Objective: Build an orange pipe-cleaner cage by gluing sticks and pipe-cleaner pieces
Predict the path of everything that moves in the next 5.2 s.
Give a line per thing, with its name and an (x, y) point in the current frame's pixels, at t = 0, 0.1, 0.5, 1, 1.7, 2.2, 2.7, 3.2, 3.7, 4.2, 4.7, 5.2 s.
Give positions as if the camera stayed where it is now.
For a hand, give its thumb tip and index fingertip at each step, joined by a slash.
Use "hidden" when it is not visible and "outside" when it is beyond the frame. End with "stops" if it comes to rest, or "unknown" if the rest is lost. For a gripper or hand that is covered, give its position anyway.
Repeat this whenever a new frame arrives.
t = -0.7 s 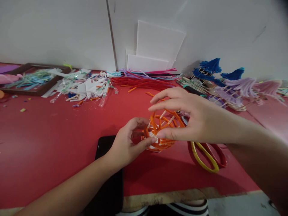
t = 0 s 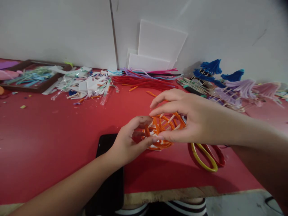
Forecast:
orange pipe-cleaner and stick cage: (164, 130) (164, 130) (163, 130) (164, 130) (168, 132) (165, 126) (162, 124) (160, 125) (156, 132) (156, 134) (156, 133) (156, 131)
left hand: (157, 137)/(153, 125) (157, 137)/(153, 125) (157, 138)/(153, 126) (156, 138)/(153, 125) (157, 139)/(155, 133) (157, 139)/(153, 121) (150, 132)/(151, 131) (160, 145)/(145, 107) (166, 156)/(160, 121) (163, 157)/(146, 101) (164, 153)/(146, 99) (166, 158)/(144, 105)
right hand: (157, 136)/(150, 118) (157, 136)/(150, 118) (159, 124)/(151, 117) (162, 120)/(155, 126) (168, 112)/(168, 107) (165, 111)/(155, 120) (195, 135)/(197, 142) (164, 140)/(171, 122) (163, 146)/(165, 135) (165, 147)/(163, 140) (168, 148)/(164, 137) (168, 145)/(162, 148)

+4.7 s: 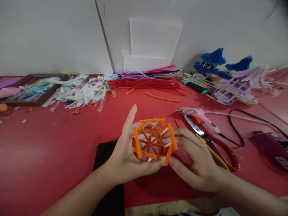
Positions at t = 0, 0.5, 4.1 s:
orange pipe-cleaner and stick cage: (153, 141) (153, 139) (137, 132)
pink hot glue gun: (202, 119) (202, 119) (202, 152)
left hand: (164, 162)/(138, 104) (166, 169)/(137, 111) (144, 141)/(126, 119)
right hand: (169, 156)/(163, 145) (167, 154)/(160, 158) (198, 146)/(191, 142)

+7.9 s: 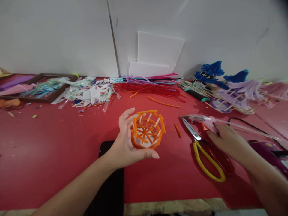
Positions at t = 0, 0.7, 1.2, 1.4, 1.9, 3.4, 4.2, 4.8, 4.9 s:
short orange pipe-cleaner piece: (178, 131) (168, 133) (155, 136) (150, 139) (149, 142) stops
left hand: (159, 156)/(137, 111) (158, 148)/(136, 117) stops

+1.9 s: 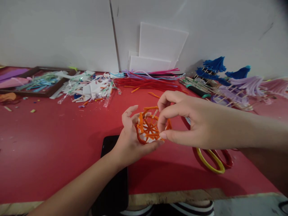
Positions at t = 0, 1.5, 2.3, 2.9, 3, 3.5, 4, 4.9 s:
orange pipe-cleaner and stick cage: (152, 126) (153, 126) (152, 125) (152, 126) (152, 126) (152, 125) (152, 125) (158, 137)
short orange pipe-cleaner piece: (154, 135) (158, 135) (156, 135) (156, 136) (156, 136) (157, 136) (157, 136) (170, 148)
left hand: (163, 143)/(140, 110) (163, 143)/(140, 110) (163, 143)/(142, 111) (163, 144)/(142, 111) (163, 143)/(140, 110) (162, 143)/(143, 111) (161, 143)/(143, 111) (166, 167)/(155, 114)
right hand: (164, 131)/(162, 133) (173, 138)/(162, 134) (167, 136)/(163, 136) (168, 136)/(164, 141) (168, 138)/(164, 141) (162, 144)/(153, 140) (171, 133)/(164, 125) (165, 154)/(166, 128)

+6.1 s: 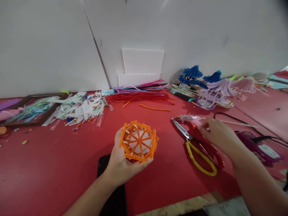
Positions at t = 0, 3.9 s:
orange pipe-cleaner and stick cage: (139, 142) (105, 129)
scissors with yellow and red handles: (197, 147) (168, 160)
left hand: (151, 156)/(132, 121) (110, 129)/(84, 138)
right hand: (199, 124)/(203, 128) (163, 174)/(174, 174)

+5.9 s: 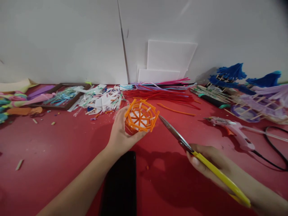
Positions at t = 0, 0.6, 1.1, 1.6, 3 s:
orange pipe-cleaner and stick cage: (141, 117) (143, 120) (142, 122) (143, 123) (154, 140)
scissors with yellow and red handles: (198, 156) (196, 158) (195, 159) (197, 163) (194, 151)
left hand: (145, 131)/(130, 108) (151, 138)/(133, 108) (153, 139)/(133, 109) (152, 137)/(137, 112) (168, 161)/(161, 125)
right hand: (186, 158)/(195, 168) (181, 159)/(193, 167) (183, 162)/(193, 170) (182, 167)/(196, 173) (187, 149)/(193, 149)

